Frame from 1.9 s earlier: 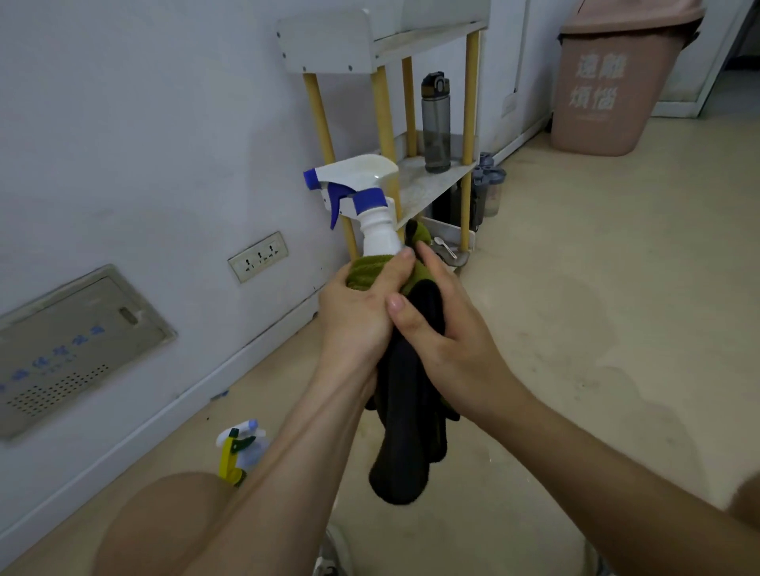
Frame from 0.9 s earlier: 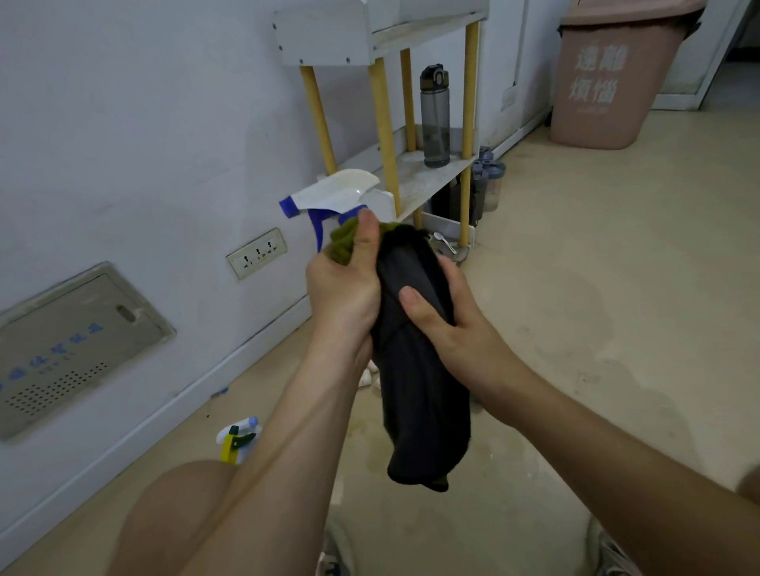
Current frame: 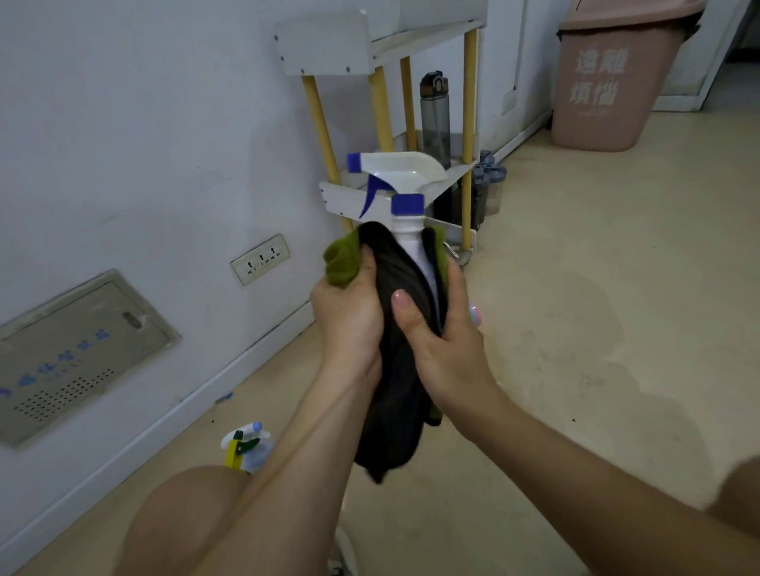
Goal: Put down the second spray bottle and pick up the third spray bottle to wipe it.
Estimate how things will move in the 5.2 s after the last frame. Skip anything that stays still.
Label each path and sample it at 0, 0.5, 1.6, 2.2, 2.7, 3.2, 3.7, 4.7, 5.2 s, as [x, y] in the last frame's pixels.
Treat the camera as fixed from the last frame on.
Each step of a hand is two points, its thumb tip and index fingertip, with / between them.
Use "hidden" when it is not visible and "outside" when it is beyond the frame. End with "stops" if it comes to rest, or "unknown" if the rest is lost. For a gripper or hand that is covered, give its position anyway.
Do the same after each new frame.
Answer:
white spray bottle with blue trigger: [412, 261] [381, 230] [393, 282] [398, 254] [387, 276] [428, 231] [445, 253] [388, 330] [410, 350]
green and black cloth: [394, 344] [421, 308] [406, 336] [418, 350] [404, 347] [441, 351] [371, 364] [346, 387] [297, 311]
left hand: [369, 245]/[381, 257] [417, 260]/[400, 253] [384, 244]/[388, 259] [365, 230]/[374, 238] [328, 211]/[357, 253] [460, 282]/[421, 247] [344, 275]/[335, 256] [345, 249]/[362, 265] [323, 204]/[341, 197]
right hand: [394, 291]/[420, 244] [431, 273]/[418, 247] [415, 265]/[426, 222] [427, 241]/[393, 283] [382, 279]/[398, 280] [436, 224]/[422, 247] [439, 233]/[450, 231] [393, 276]/[379, 306] unknown

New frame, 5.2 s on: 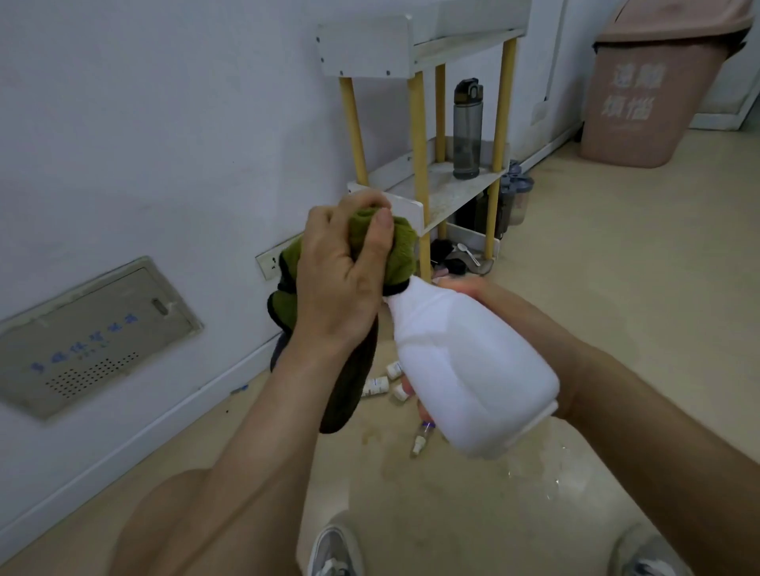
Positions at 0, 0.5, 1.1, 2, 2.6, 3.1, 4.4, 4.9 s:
white spray bottle with blue trigger: [448, 356] [473, 378] [447, 354] [450, 347] [451, 332] [463, 307] [418, 278] [423, 298]
green and black cloth: [338, 309] [363, 381] [399, 360] [369, 312] [416, 338] [416, 336] [430, 436] [436, 380]
left hand: [374, 205]/[389, 199] [279, 220]/[310, 234] [425, 287]/[430, 257] [441, 296]/[451, 282] [475, 320]/[480, 287] [387, 269]/[413, 259] [382, 247]/[417, 271] [433, 250]/[449, 267]

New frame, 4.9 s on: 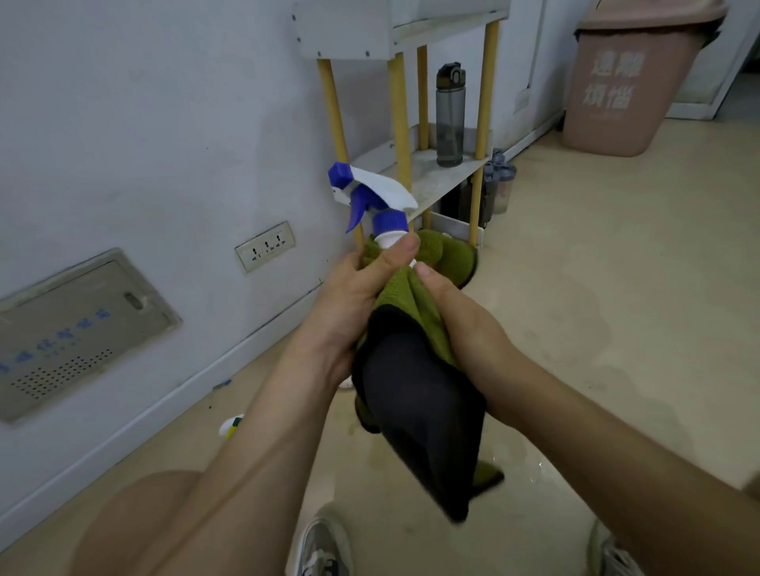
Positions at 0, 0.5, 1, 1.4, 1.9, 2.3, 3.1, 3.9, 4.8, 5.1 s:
white spray bottle with blue trigger: [404, 285] [401, 282] [464, 239] [492, 237] [473, 277] [437, 274] [460, 266] [402, 289] [400, 326] [389, 328]
green and black cloth: [418, 368] [385, 359] [465, 354] [348, 429] [439, 329] [400, 372] [425, 353] [408, 355] [390, 381] [376, 365]
left hand: [413, 234]/[430, 253] [372, 199]/[374, 265] [493, 329]/[419, 234] [404, 331]/[360, 351] [455, 323]/[437, 283] [360, 226]/[388, 228] [448, 306]/[448, 302] [413, 260]/[415, 264] [380, 264]/[396, 269] [362, 235]/[389, 267]
right hand: [406, 267]/[388, 269] [411, 286]/[399, 301] [489, 225]/[445, 253] [501, 217]/[479, 231] [470, 238]/[409, 270] [442, 239]/[418, 270] [452, 230]/[426, 253] [417, 266]/[417, 289] [397, 277]/[386, 294] [352, 364]/[375, 261]

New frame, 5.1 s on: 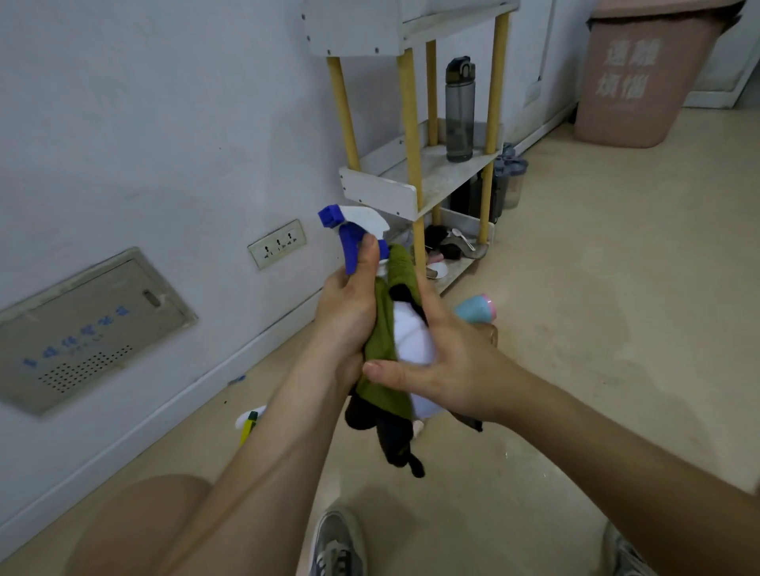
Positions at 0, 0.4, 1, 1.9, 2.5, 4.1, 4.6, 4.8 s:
white spray bottle with blue trigger: [401, 321] [414, 303] [382, 312] [383, 233] [416, 248] [399, 301] [457, 238] [444, 241]
green and black cloth: [389, 356] [397, 375] [388, 359] [399, 329] [426, 341] [423, 344] [442, 314] [399, 366]
left hand: [374, 230]/[401, 261] [406, 244]/[424, 265] [373, 257]/[370, 263] [428, 318]/[351, 214] [421, 357]/[400, 258] [376, 228]/[391, 249] [455, 321]/[417, 236] [357, 304]/[363, 255]
right hand: [366, 355]/[388, 254] [381, 303]/[396, 261] [368, 399]/[381, 269] [422, 326]/[403, 289] [453, 278]/[414, 265] [440, 297]/[433, 293] [468, 215]/[415, 247] [455, 207]/[422, 237]

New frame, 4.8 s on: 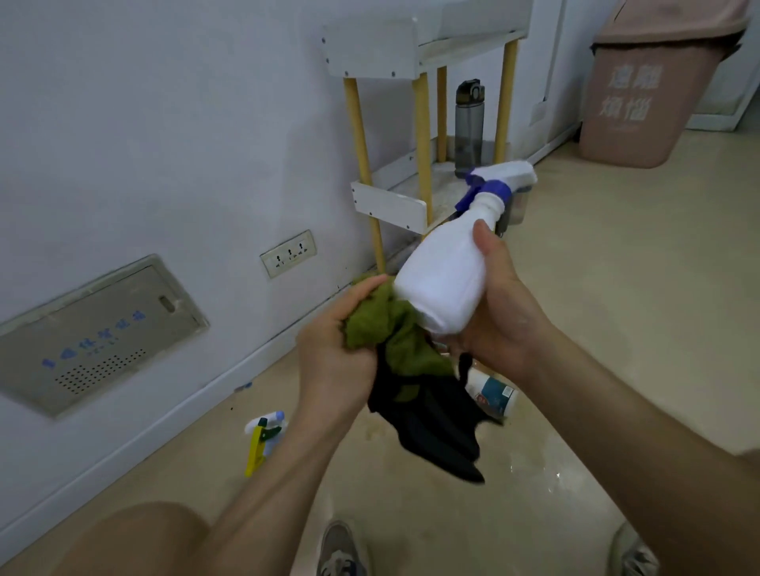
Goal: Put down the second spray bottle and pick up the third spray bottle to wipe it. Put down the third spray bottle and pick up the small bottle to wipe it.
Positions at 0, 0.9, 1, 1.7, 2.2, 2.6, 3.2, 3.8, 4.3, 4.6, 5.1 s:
white spray bottle with blue trigger: [457, 255] [252, 242] [228, 255] [171, 450] [227, 490] stops
green and black cloth: [416, 374] [224, 429] [162, 453] [83, 540] [172, 526] [145, 503] [158, 352] [471, 442] [470, 459] [457, 456] [463, 449]
small clear bottle with purple label: [429, 421] [429, 421] [429, 421] [429, 421] [429, 421] [429, 421] [429, 421] [429, 421] [429, 421] [429, 421] [452, 382]
left hand: [376, 314]/[384, 268] [178, 281]/[190, 295] [146, 297]/[144, 310] [105, 434]/[100, 462] [192, 472]/[181, 496] [143, 466]/[132, 444] [121, 319]/[138, 270] [404, 454]/[414, 437] [427, 443]/[433, 444] [425, 435]/[415, 441] [446, 421]/[449, 423]
right hand: [471, 224]/[437, 251] [193, 245]/[228, 223] [167, 263]/[196, 243] [137, 478]/[149, 442] [246, 471]/[235, 442] [220, 432]/[216, 402] [190, 294]/[202, 322] [488, 345]/[484, 372] [499, 444]/[487, 425] [456, 429]/[462, 396] [442, 409]/[459, 374]

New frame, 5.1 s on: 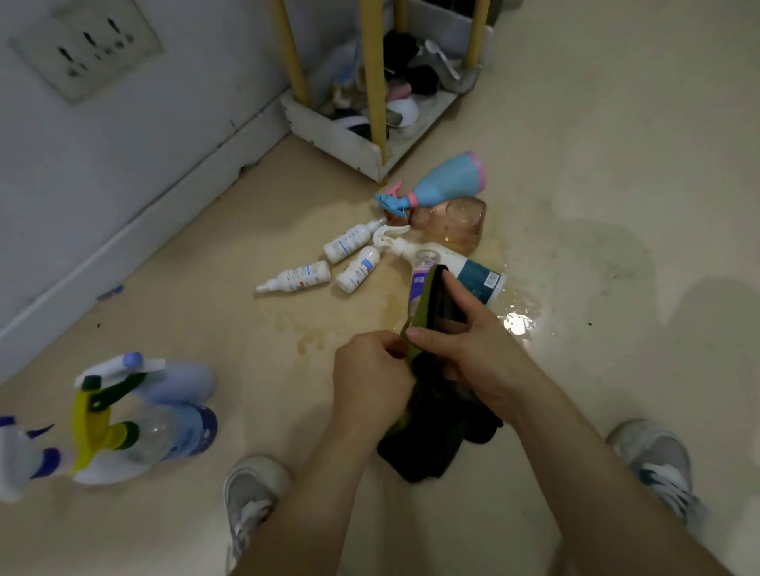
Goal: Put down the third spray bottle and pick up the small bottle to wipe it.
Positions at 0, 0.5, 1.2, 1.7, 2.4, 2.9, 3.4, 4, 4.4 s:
green and black cloth: [437, 398] [532, 459] outside outside outside outside hidden hidden hidden
small clear bottle with purple label: [419, 285] [531, 299] [556, 517] [416, 348] [592, 496] [549, 450] [378, 524] hidden [367, 558]
left hand: [410, 350]/[415, 351] [497, 500]/[499, 532] unknown
right hand: [403, 340]/[432, 272] [519, 328]/[498, 298] [663, 445]/[516, 449] [569, 544]/[497, 534] unknown

